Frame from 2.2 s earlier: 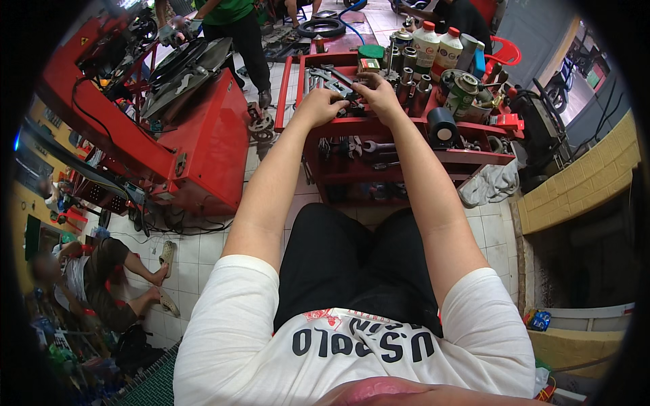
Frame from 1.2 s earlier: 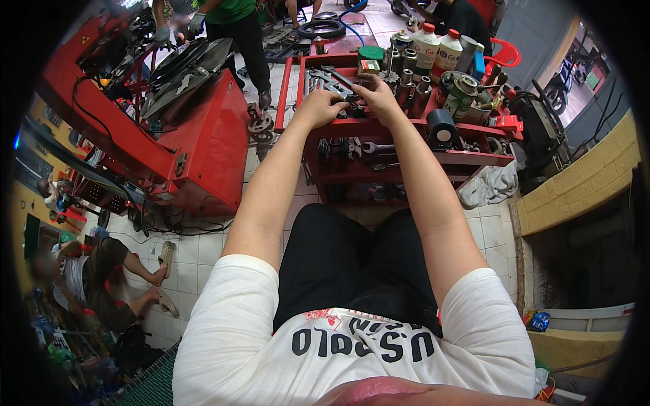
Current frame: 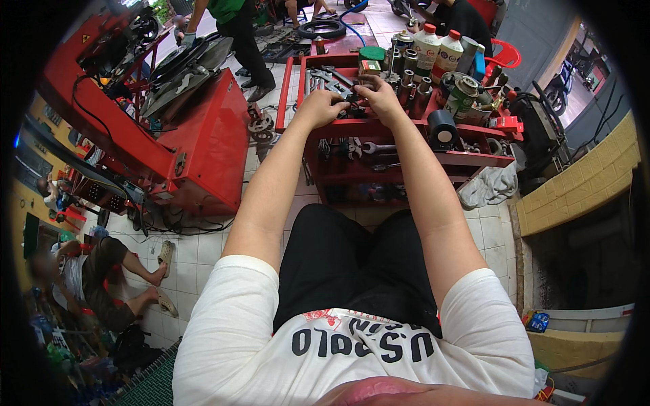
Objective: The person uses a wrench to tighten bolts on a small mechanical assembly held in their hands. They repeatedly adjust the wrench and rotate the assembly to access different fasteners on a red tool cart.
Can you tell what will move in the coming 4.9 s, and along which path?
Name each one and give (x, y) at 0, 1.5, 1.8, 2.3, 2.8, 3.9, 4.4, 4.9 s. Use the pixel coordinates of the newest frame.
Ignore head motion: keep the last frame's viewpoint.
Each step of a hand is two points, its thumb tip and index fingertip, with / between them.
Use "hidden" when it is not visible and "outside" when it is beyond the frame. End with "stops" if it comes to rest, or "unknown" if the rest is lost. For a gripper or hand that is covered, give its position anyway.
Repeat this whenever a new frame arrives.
right hand: (355, 87)/(358, 78) (355, 87)/(354, 88) (354, 89)/(356, 87) (352, 92)/(355, 90) (355, 90)/(357, 90) (354, 91)/(352, 90) (352, 90)/(351, 91) (362, 83)/(361, 81)

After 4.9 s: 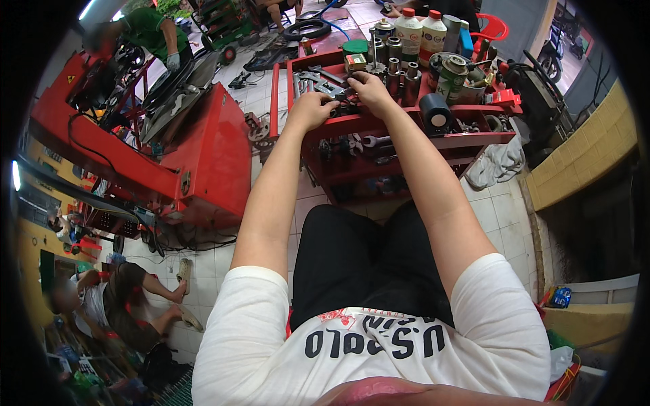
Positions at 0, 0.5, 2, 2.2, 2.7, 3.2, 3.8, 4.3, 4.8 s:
small silver wrench: (336, 97) (323, 99) (327, 92) (327, 92) (326, 100) (326, 93) (328, 95) (322, 91) (326, 97)
left hand: (337, 104)/(332, 103) (328, 101)/(323, 100) (333, 103)/(330, 97) (332, 100)/(330, 95) (335, 98)/(331, 94) (332, 100)/(327, 94) (332, 98)/(326, 84) stops
right hand: (347, 79)/(346, 77) (342, 87)/(343, 86) (335, 92)/(338, 89) stops

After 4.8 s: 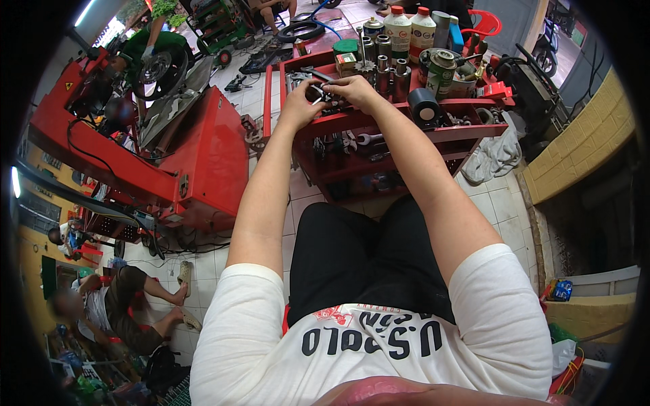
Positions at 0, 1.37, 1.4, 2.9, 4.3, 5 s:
right hand: (325, 90)/(325, 89) (326, 89)/(333, 81) (326, 89)/(332, 81) (328, 90)/(333, 86) (337, 83)/(341, 82) (333, 85)/(337, 84)

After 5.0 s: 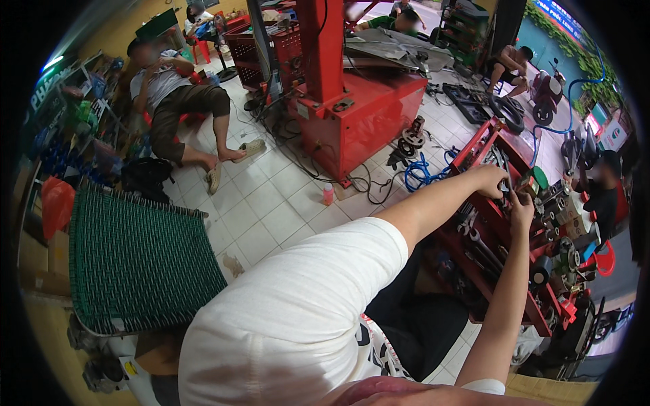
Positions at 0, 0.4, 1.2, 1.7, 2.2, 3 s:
small silver wrench: (504, 188) (505, 188) (502, 189) (483, 179) (483, 179) (499, 177)
left hand: (500, 197)/(506, 186) (501, 202)/(506, 185) (500, 197)/(506, 188) (480, 118)/(482, 121) (494, 152)/(495, 145) (499, 189)/(503, 173)

